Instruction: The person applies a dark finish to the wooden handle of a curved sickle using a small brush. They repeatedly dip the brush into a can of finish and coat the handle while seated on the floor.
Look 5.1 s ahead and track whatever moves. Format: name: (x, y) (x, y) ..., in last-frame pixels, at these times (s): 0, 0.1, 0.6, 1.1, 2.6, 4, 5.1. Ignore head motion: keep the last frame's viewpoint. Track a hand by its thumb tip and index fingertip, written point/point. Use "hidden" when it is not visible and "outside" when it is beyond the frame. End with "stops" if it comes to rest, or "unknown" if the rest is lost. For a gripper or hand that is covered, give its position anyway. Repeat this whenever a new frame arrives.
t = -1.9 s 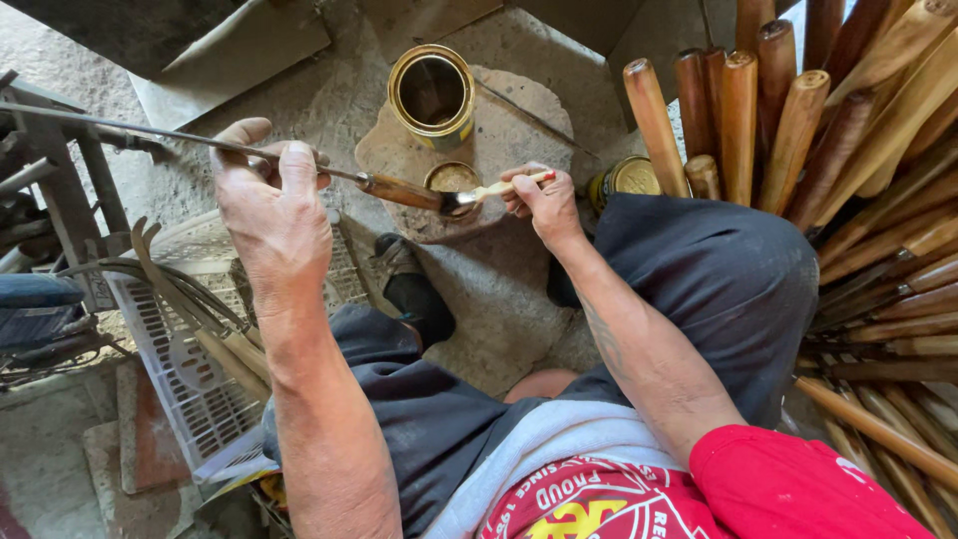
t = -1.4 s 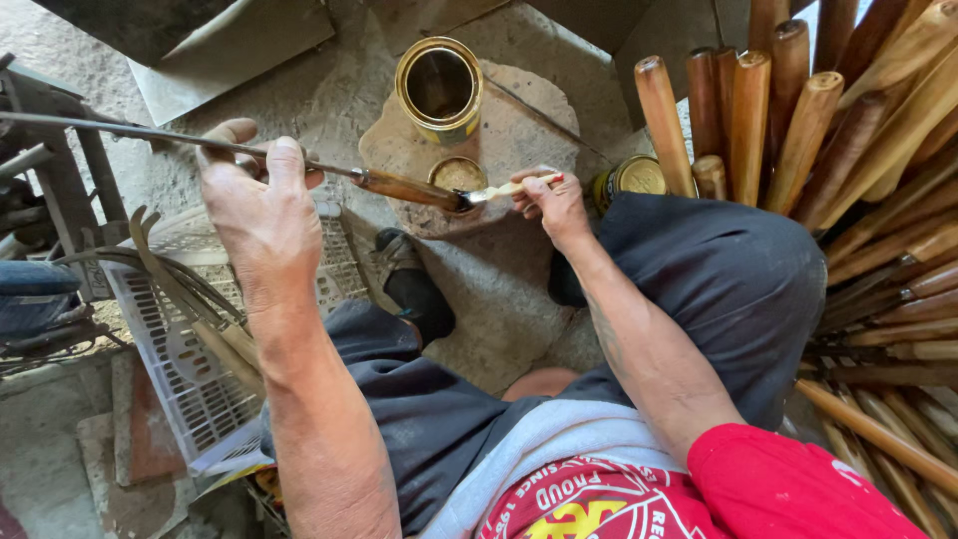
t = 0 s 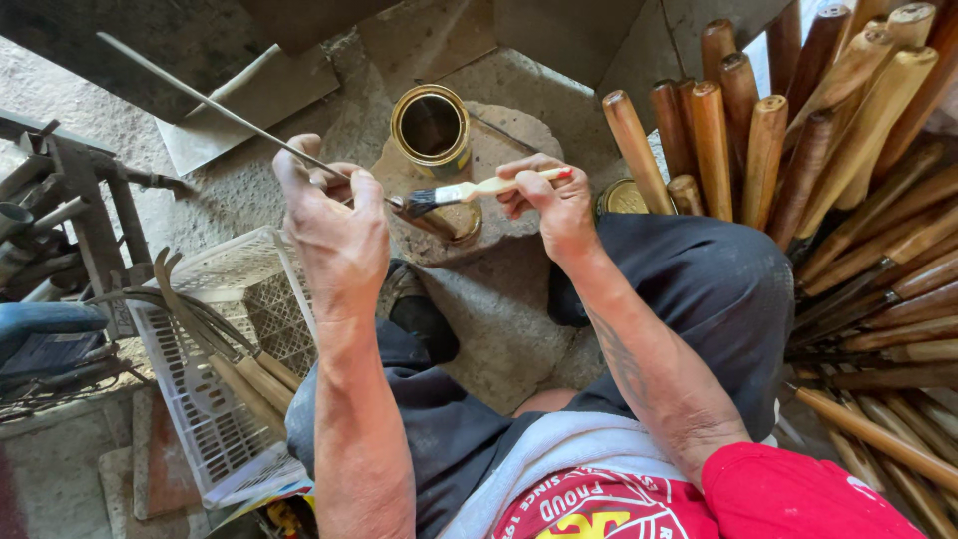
curved sickle with wooden handle: (307, 157) (311, 153) (331, 145) (323, 151) (276, 171) (335, 144) (256, 188)
small paintbrush: (486, 187) (493, 184) (511, 170) (486, 187) (497, 215) (498, 182) (498, 206)
left hand: (357, 175)/(315, 145) (356, 167)/(328, 144) (369, 160)/(340, 123) (359, 179)/(334, 130) (312, 187)/(293, 168) (374, 147)/(352, 148) (290, 181)/(271, 179)
right hand: (521, 170)/(503, 170) (536, 170)/(516, 169) (558, 162)/(536, 159) (530, 177)/(509, 175) (513, 203)/(502, 202) (535, 170)/(517, 167) (512, 193)/(502, 192)

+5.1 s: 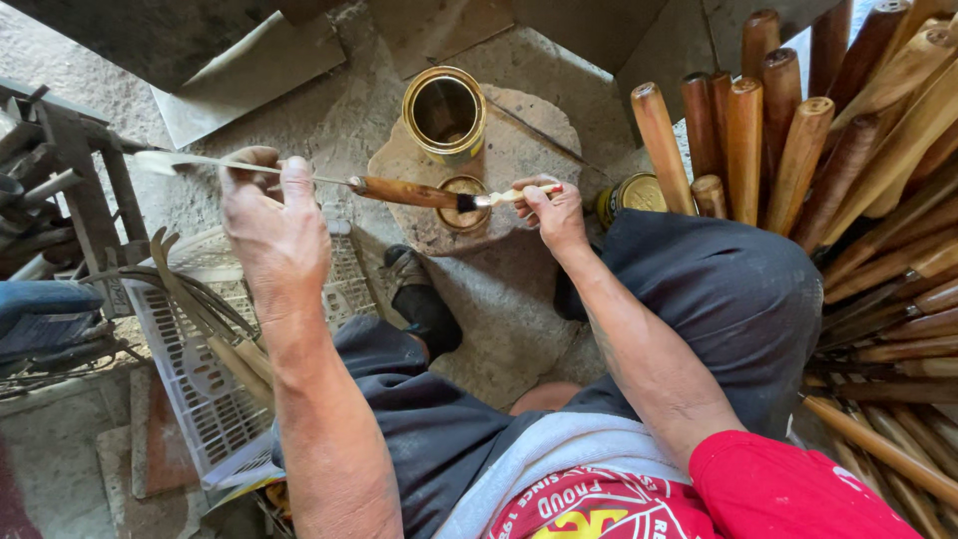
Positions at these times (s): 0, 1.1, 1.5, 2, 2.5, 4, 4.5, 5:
curved sickle with wooden handle: (257, 169) (254, 167) (291, 159) (310, 149) (294, 147) (341, 138) (403, 97) (392, 91)
small paintbrush: (507, 195) (506, 195) (489, 185) (505, 172) (487, 174) (494, 105) (509, 101) (523, 97)
left hand: (294, 163)/(273, 160) (296, 160)/(290, 156) (338, 161)/(335, 143) (362, 158)/(357, 151) (356, 157)/(348, 159) (377, 136)/(359, 119) (438, 119)/(419, 118) (409, 119)/(405, 113)
right hand: (523, 182)/(512, 180) (522, 184)/(509, 183) (515, 177)/(498, 175) (542, 159)/(520, 156) (532, 171)/(512, 164) (507, 89)/(495, 92) (453, 84)/(454, 79) (529, 76)/(520, 78)

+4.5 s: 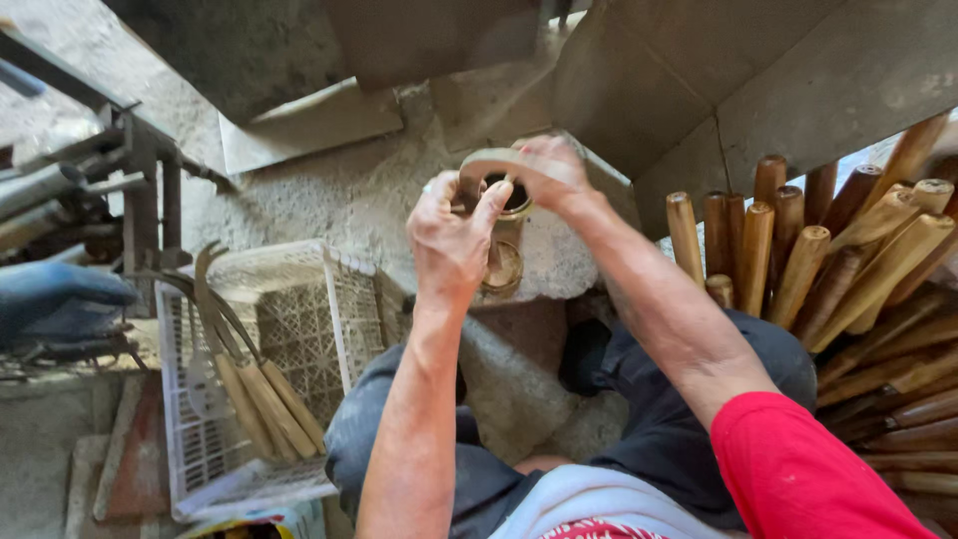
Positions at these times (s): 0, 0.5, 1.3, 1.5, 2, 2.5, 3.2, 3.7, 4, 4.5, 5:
curved sickle with wooden handle: (476, 168) (466, 161) (449, 159) (446, 161) (432, 160) (420, 166) (443, 180) (407, 180) (385, 184) (367, 188) (354, 186)
small paintbrush: (553, 186) (563, 185) (566, 202) (568, 203) (576, 227) (551, 243) (555, 225) (533, 243) (534, 261) (544, 268) (533, 269)
left hand: (502, 190)/(484, 187) (475, 186)/(472, 181) (461, 183)/(454, 174) (459, 186)/(451, 179) (449, 189)/(443, 187) (442, 195)/(435, 185) (461, 207)/(456, 192) (427, 196)/(422, 184) (411, 200)/(406, 191) (393, 204)/(386, 196) (385, 209)/(383, 209)
right hand: (501, 164)/(502, 160) (572, 170)/(563, 170) (586, 193)/(575, 192) (588, 195)/(577, 193) (617, 225)/(601, 218) (588, 241)/(569, 233) (598, 225)/(579, 218) (567, 240)/(552, 233) (562, 255)/(548, 251) (564, 258)/(553, 256) (550, 262)/(538, 257)

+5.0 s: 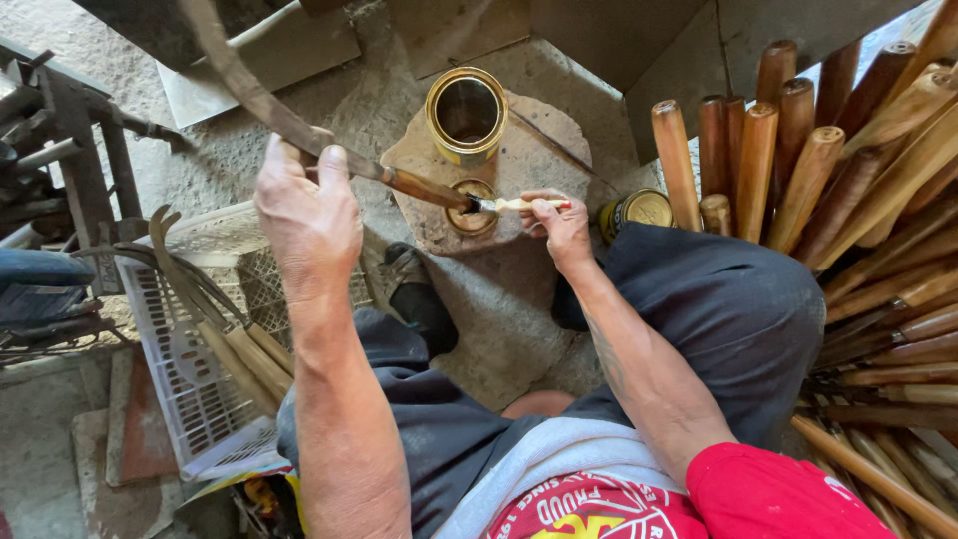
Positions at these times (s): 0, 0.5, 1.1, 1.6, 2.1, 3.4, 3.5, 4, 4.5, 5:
curved sickle with wooden handle: (292, 129) (367, 129) (387, 138) (364, 141) (346, 138) (285, 138) (292, 137) (341, 132) (356, 136) (363, 138)
small paintbrush: (516, 204) (508, 187) (525, 175) (512, 170) (507, 170) (514, 212) (515, 209) (503, 175) (532, 178) (544, 168)
left hand: (333, 152)/(331, 153) (398, 154)/(394, 147) (408, 142)/(393, 139) (401, 154)/(394, 128) (390, 156)/(391, 134) (332, 143)/(327, 138) (335, 141)/(331, 134) (381, 143)/(375, 128) (404, 152)/(402, 140) (419, 154)/(412, 140)
right hand: (534, 194)/(522, 189) (531, 179)/(514, 178) (565, 168)/(544, 162) (554, 165)/(535, 159) (552, 168)/(532, 161) (530, 199)/(517, 197) (533, 197)/(519, 193) (548, 175)/(527, 166) (569, 174)/(553, 170) (588, 164)/(570, 160)

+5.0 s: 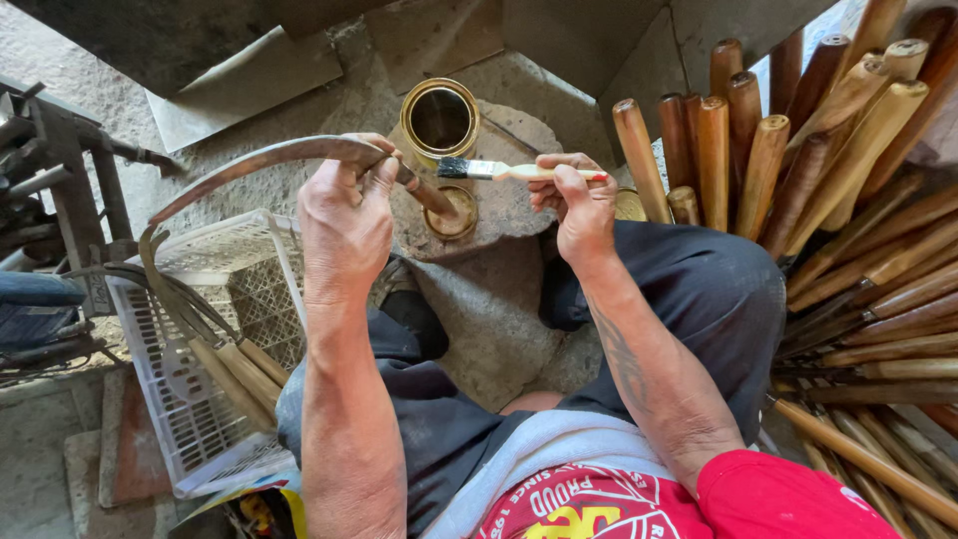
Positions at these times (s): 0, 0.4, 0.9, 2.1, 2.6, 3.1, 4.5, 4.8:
curved sickle with wooden handle: (341, 148) (335, 140) (320, 143) (263, 156) (276, 153) (329, 149) (293, 152) (283, 151)
small paintbrush: (521, 172) (501, 181) (508, 188) (503, 216) (494, 209) (486, 186) (490, 208) (497, 219)
left hand: (396, 162)/(389, 149) (392, 161)/(387, 151) (383, 147)/(365, 153) (312, 146)/(310, 159) (329, 160)/(330, 166) (370, 162)/(362, 159) (331, 167)/(327, 155) (320, 163)/(313, 155)
right hand: (562, 166)/(545, 163) (538, 175)/(522, 170) (544, 180)/(528, 175) (517, 201)/(507, 200) (511, 198)/(498, 198) (528, 183)/(506, 179) (513, 197)/(500, 196) (509, 203)/(500, 203)

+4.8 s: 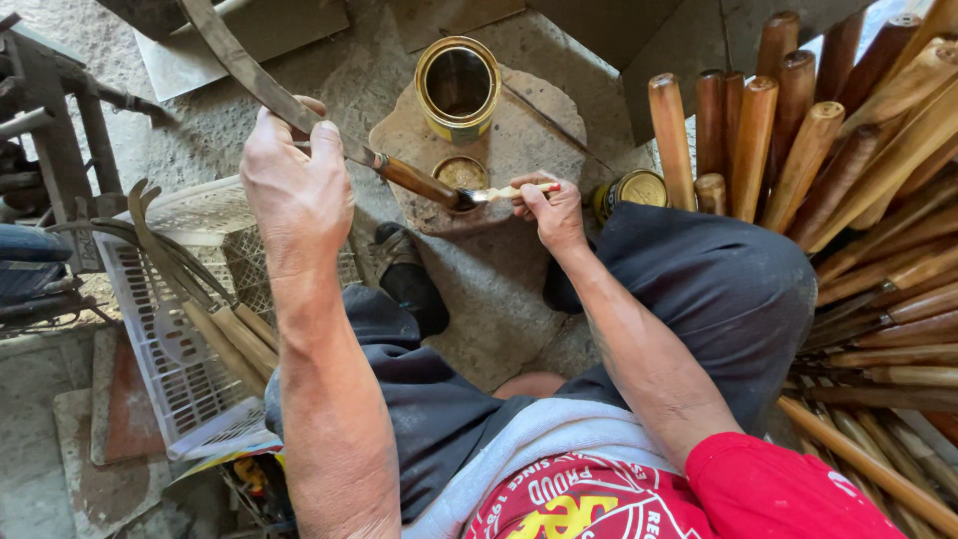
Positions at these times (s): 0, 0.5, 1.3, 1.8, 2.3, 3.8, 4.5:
curved sickle with wooden handle: (284, 108) (272, 109) (358, 93) (398, 98) (343, 90) (272, 90) (331, 100)
small paintbrush: (507, 193) (508, 194) (495, 155) (518, 150) (499, 142) (480, 173) (487, 146)
left hand: (324, 123)/(317, 114) (308, 126)/(301, 116) (385, 123)/(376, 111) (415, 123)/(412, 106) (369, 109)/(365, 108) (326, 100)/(311, 109) (357, 117)/(339, 87)
right hand: (521, 178)/(511, 177) (522, 182)/(510, 181) (531, 148)/(510, 145) (561, 140)/(540, 137) (539, 134)/(520, 132) (494, 163)/(481, 163) (532, 142)/(512, 135)

